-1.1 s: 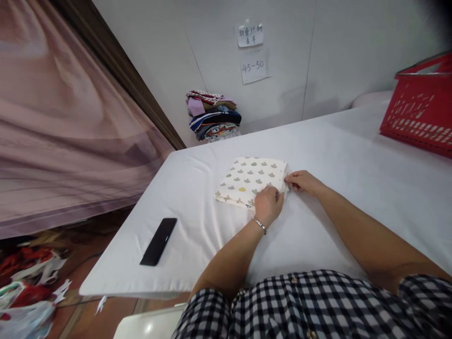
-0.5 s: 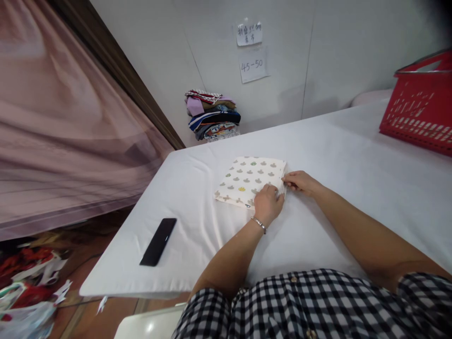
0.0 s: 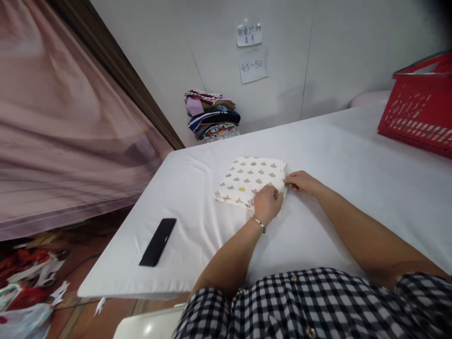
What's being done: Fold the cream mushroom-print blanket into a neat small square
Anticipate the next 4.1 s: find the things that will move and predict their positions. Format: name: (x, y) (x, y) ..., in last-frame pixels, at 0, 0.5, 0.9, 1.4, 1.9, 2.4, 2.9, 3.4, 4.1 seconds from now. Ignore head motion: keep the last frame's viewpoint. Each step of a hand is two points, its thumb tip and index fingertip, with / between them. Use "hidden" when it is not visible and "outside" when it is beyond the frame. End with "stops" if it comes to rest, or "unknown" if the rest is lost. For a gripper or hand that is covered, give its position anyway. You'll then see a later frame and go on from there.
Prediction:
left hand: (280, 194)/(278, 195) (279, 196)/(278, 196) (283, 198)/(278, 197) (283, 209)/(279, 201) stops
right hand: (282, 181)/(288, 183) (280, 179)/(288, 182) (281, 180)/(289, 182) (287, 175)/(292, 178) (288, 170)/(292, 174) (282, 163)/(288, 168) (282, 164)/(288, 165) (282, 164)/(287, 167) (262, 173)/(259, 162)

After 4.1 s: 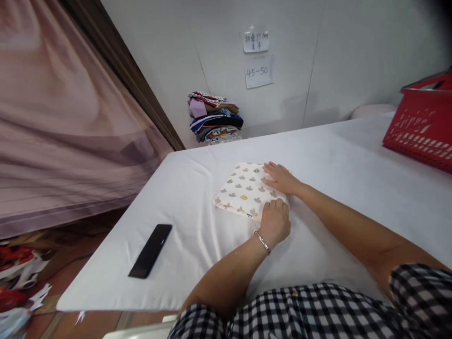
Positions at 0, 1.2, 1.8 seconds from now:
left hand: (285, 217)/(285, 211) (251, 198)/(245, 189) (227, 193)/(219, 192)
right hand: (266, 180)/(263, 169) (268, 182)/(266, 173) (273, 173)/(275, 165)

